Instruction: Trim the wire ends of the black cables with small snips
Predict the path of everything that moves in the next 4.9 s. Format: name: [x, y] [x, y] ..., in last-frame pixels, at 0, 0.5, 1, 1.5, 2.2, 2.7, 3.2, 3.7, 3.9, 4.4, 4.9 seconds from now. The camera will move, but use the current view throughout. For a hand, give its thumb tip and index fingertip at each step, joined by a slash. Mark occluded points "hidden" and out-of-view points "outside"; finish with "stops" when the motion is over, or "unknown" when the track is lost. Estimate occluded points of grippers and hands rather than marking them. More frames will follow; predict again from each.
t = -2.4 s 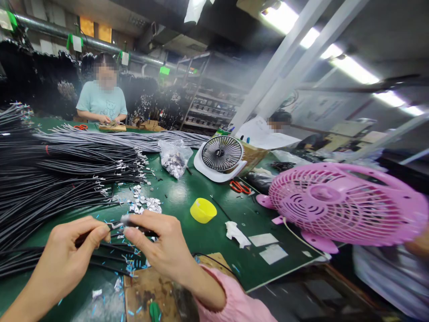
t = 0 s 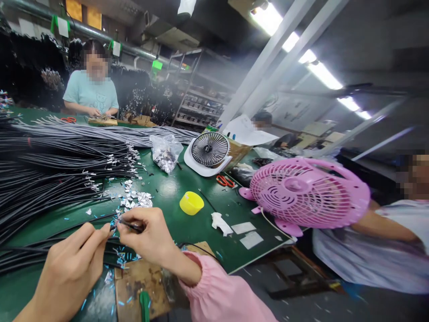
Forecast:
small black snips: [133, 225] [132, 210] [128, 244] [136, 231] [137, 231] [137, 230] [133, 230] [121, 250] [137, 211] [128, 227] [130, 234]
black cable: [90, 243] [79, 245] [78, 248] [75, 251] [75, 247] [68, 244] [76, 248] [76, 253] [76, 253] [80, 247] [75, 251]
left hand: [104, 233]/[112, 236] [111, 233]/[94, 256] [94, 233]/[97, 240] [90, 236]/[93, 242] [103, 232]/[97, 235] [98, 226]/[95, 257] [105, 228]/[107, 234] [112, 231]/[101, 259] [112, 237]/[102, 258] [112, 235]/[104, 249] [107, 234]/[87, 259]
right hand: [114, 230]/[121, 237] [103, 230]/[120, 238] [105, 244]/[110, 247] [112, 229]/[102, 240] [116, 228]/[111, 238] [112, 224]/[110, 241] [109, 227]/[111, 238] [102, 229]/[121, 242] [111, 214]/[127, 227] [105, 230]/[112, 239] [97, 237]/[117, 248]

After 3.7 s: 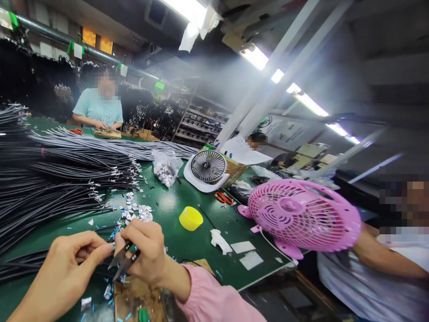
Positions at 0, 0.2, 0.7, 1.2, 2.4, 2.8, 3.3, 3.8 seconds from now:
small black snips: [124, 259] [140, 221] [130, 237] [133, 243] [148, 221] [139, 237] stops
left hand: [118, 239]/[105, 267] [119, 244]/[106, 266] [117, 243]/[106, 258] [114, 242]/[92, 266] [115, 240]/[100, 262] [115, 244]/[99, 267] [115, 242]/[100, 265] [114, 241]/[100, 262]
right hand: [106, 237]/[124, 251] [115, 223]/[130, 237] [108, 239]/[115, 249] [103, 244]/[120, 257] [129, 215]/[126, 223] [118, 234]/[126, 253] [114, 238]/[123, 255] [115, 235]/[116, 241]

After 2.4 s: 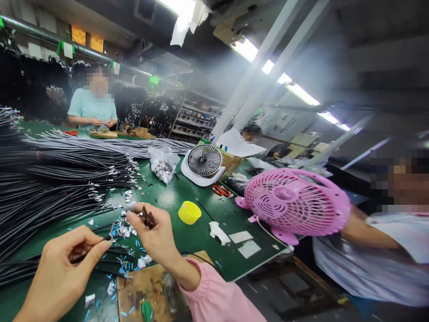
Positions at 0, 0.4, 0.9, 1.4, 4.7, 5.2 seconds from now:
small black snips: [147, 218] [138, 235] [137, 236] [138, 234] [130, 239] [122, 260]
left hand: [115, 239]/[101, 261] [114, 242]/[101, 266] [115, 240]/[101, 264] [114, 240]/[101, 262] [110, 241]/[113, 246] [109, 235]/[97, 267]
right hand: [127, 213]/[126, 221] [118, 233]/[126, 251] [114, 237]/[124, 253] [115, 234]/[117, 240] [105, 242]/[113, 245] [110, 245]/[116, 257]

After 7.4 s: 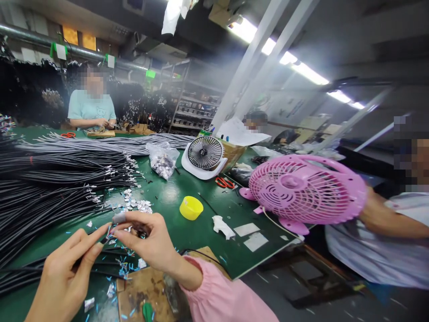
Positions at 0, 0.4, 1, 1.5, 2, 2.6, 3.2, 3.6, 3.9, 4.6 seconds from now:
small black snips: [139, 229] [136, 232] [129, 224] [135, 218] [151, 201] [136, 216] [138, 219] [135, 221] [134, 233] [138, 227]
black cable: hidden hidden hidden hidden [65, 221] [87, 218] [90, 252] [85, 246] [83, 250] [74, 248]
left hand: [103, 240]/[115, 229] [105, 241]/[118, 232] [106, 239]/[116, 232] [105, 237]/[107, 224] [76, 219]/[72, 217] [105, 208]/[106, 208] [103, 233]/[118, 219] [101, 228]/[103, 237] [100, 232]/[101, 242] [97, 228]/[98, 252]
right hand: [108, 234]/[107, 224] [114, 234]/[105, 235] [105, 240]/[96, 232] [99, 239]/[106, 224] [131, 199]/[125, 213] [117, 212]/[129, 230] [118, 219]/[125, 231] [114, 224]/[112, 209] [116, 232]/[113, 250] [113, 229]/[117, 236]

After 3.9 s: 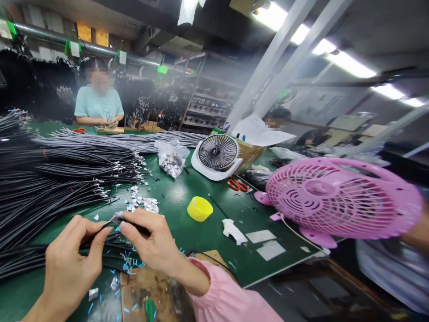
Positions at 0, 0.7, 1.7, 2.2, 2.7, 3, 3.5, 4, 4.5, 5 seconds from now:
small black snips: [139, 229] [142, 222] [138, 220] [139, 236] [132, 252] [143, 227] [139, 221] [140, 229] [142, 229] [141, 239]
black cable: [88, 241] [79, 238] [93, 246] [92, 246] [89, 243] [92, 245] [83, 238] [85, 239] [80, 239] [87, 247]
left hand: [105, 224]/[105, 235] [102, 221]/[102, 244] [115, 231]/[105, 263] [121, 230]/[110, 256] [111, 232]/[108, 256] [113, 232]/[118, 238] [102, 224]/[104, 229] [106, 227]/[106, 230] [110, 222]/[99, 252] [119, 228]/[90, 258]
right hand: [120, 226]/[117, 243] [118, 222]/[122, 230] [108, 221]/[118, 235] [125, 234]/[111, 223] [134, 235]/[112, 239] [120, 225]/[118, 234] [121, 220]/[117, 214] [112, 234]/[114, 239] [116, 226]/[114, 231] [122, 230]/[116, 242]

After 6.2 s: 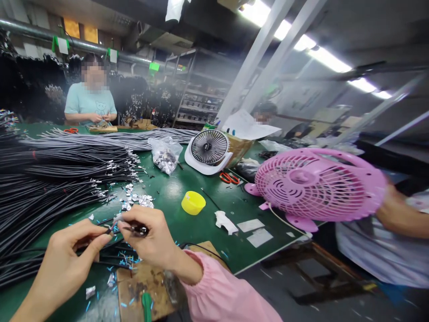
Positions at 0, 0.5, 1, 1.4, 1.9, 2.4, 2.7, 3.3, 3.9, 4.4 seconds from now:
small black snips: [136, 229] [133, 233] [134, 228] [134, 229] [134, 229] [129, 231] [138, 219] [147, 201] [125, 240] [138, 226]
black cable: [84, 242] [84, 246] [73, 250] [76, 249] [73, 244] [78, 249] [83, 248] stops
left hand: [115, 230]/[111, 242] [101, 231]/[105, 230] [97, 229]/[101, 227] [98, 231]/[102, 228] [105, 226]/[94, 249] [105, 234]/[103, 252] [109, 235]/[110, 252] [112, 235]/[102, 260] [110, 232]/[103, 259] [116, 234]/[110, 253]
right hand: [117, 225]/[116, 233] [110, 232]/[123, 247] [112, 228]/[103, 233] [112, 226]/[104, 243] [113, 223]/[108, 236] [108, 230]/[108, 241] [108, 230]/[122, 245] [126, 204]/[136, 220] [122, 217]/[123, 233] [114, 221]/[122, 236]

